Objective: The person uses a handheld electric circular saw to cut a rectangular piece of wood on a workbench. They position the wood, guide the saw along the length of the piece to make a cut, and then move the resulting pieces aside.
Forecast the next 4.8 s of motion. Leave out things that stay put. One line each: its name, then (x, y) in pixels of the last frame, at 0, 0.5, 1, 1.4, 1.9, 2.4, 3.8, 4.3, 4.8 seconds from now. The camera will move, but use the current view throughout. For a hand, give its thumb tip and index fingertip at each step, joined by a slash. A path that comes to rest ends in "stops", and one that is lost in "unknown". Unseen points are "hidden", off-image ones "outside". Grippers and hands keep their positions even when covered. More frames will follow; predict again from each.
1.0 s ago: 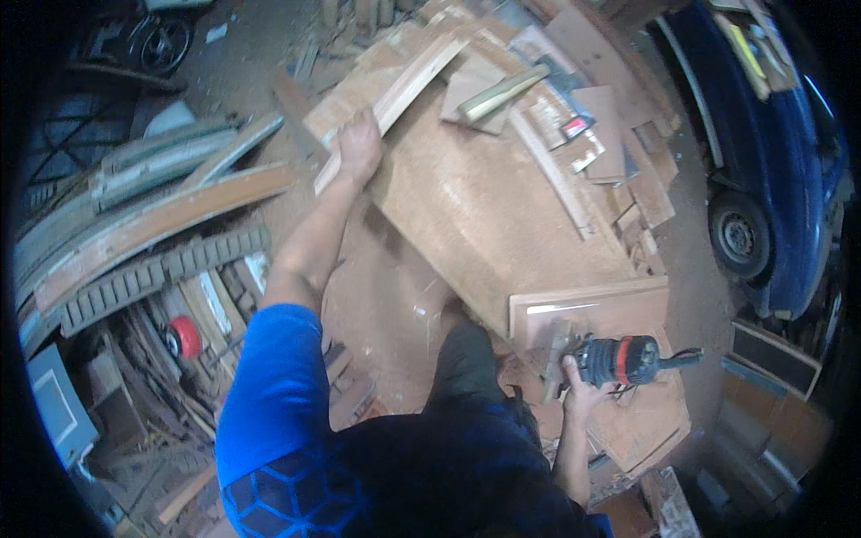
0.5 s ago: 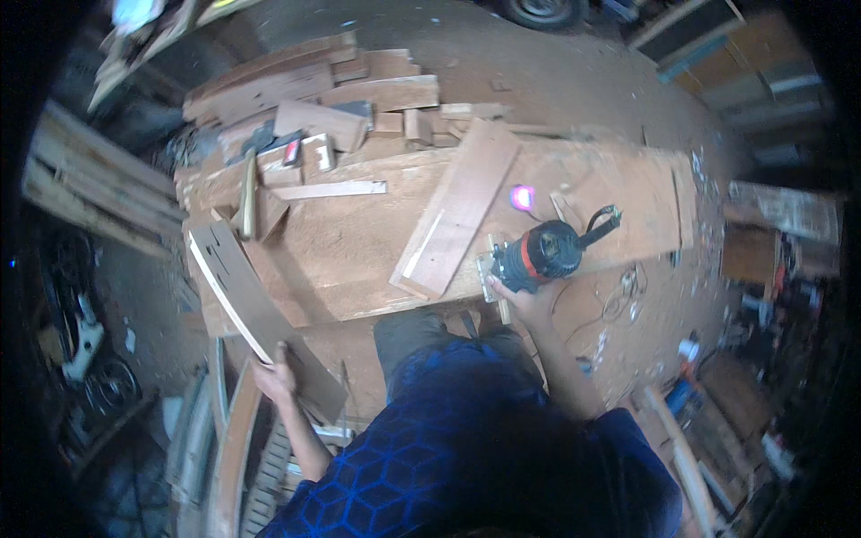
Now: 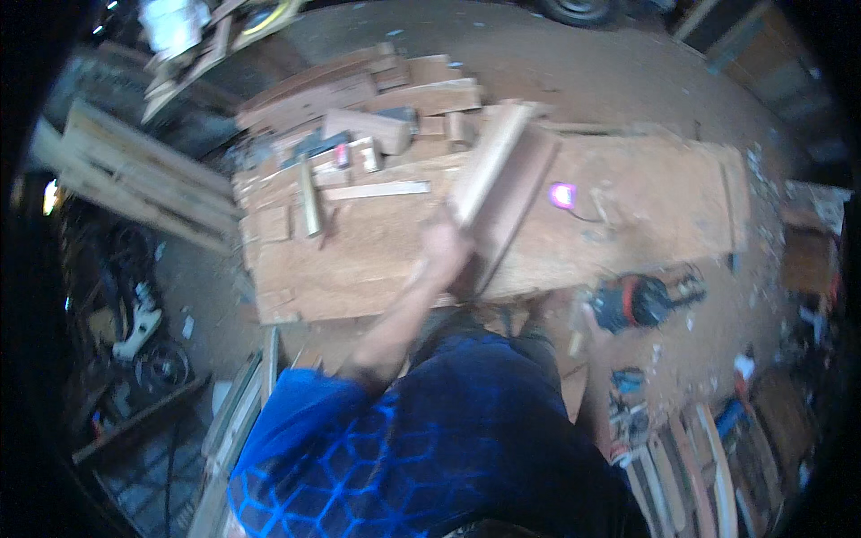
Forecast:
black and orange electric router: (627, 303) (634, 322) (681, 345) (694, 359) (694, 354) (666, 324) (637, 285) (643, 281) (665, 280)
long rectangular wooden plank: (482, 182) (506, 188) (595, 192) (697, 234) (688, 243) stops
left hand: (460, 236)/(445, 213) (502, 231)/(482, 189) (581, 227)/(573, 192) (692, 223)/(683, 246) (668, 265)/(689, 240) (681, 255)/(688, 222) (684, 257)/(687, 222) (687, 245)/(688, 223) (686, 244)/(686, 222)
right hand: (591, 310)/(618, 297) (593, 321)/(629, 315) (652, 328)/(671, 331) (682, 337)/(684, 345) (686, 329)/(687, 338) (662, 300)/(661, 309) (643, 274)/(651, 281) (652, 273)/(655, 278) (668, 258)/(681, 273)

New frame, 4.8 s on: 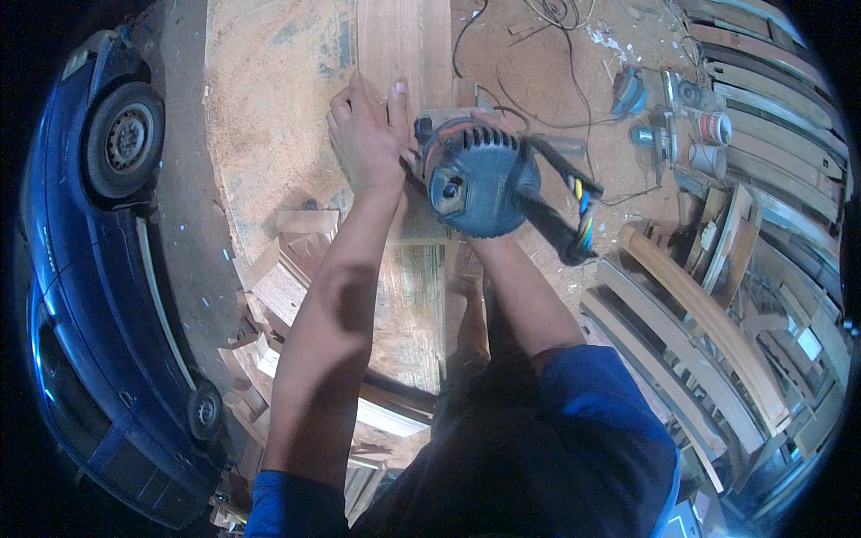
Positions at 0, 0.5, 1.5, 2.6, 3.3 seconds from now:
black and orange electric router: (474, 175) (484, 106) outside outside outside
long rectangular wooden plank: (405, 94) (409, 93) (407, 73) (407, 63) (403, 65)
left hand: (402, 88)/(355, 76) (398, 99)/(357, 74) (400, 106)/(361, 82) (410, 99)/(362, 83) (430, 92)/(355, 71)
right hand: (428, 149)/(468, 118) (412, 103)/(443, 71) (417, 9)/outside outside outside

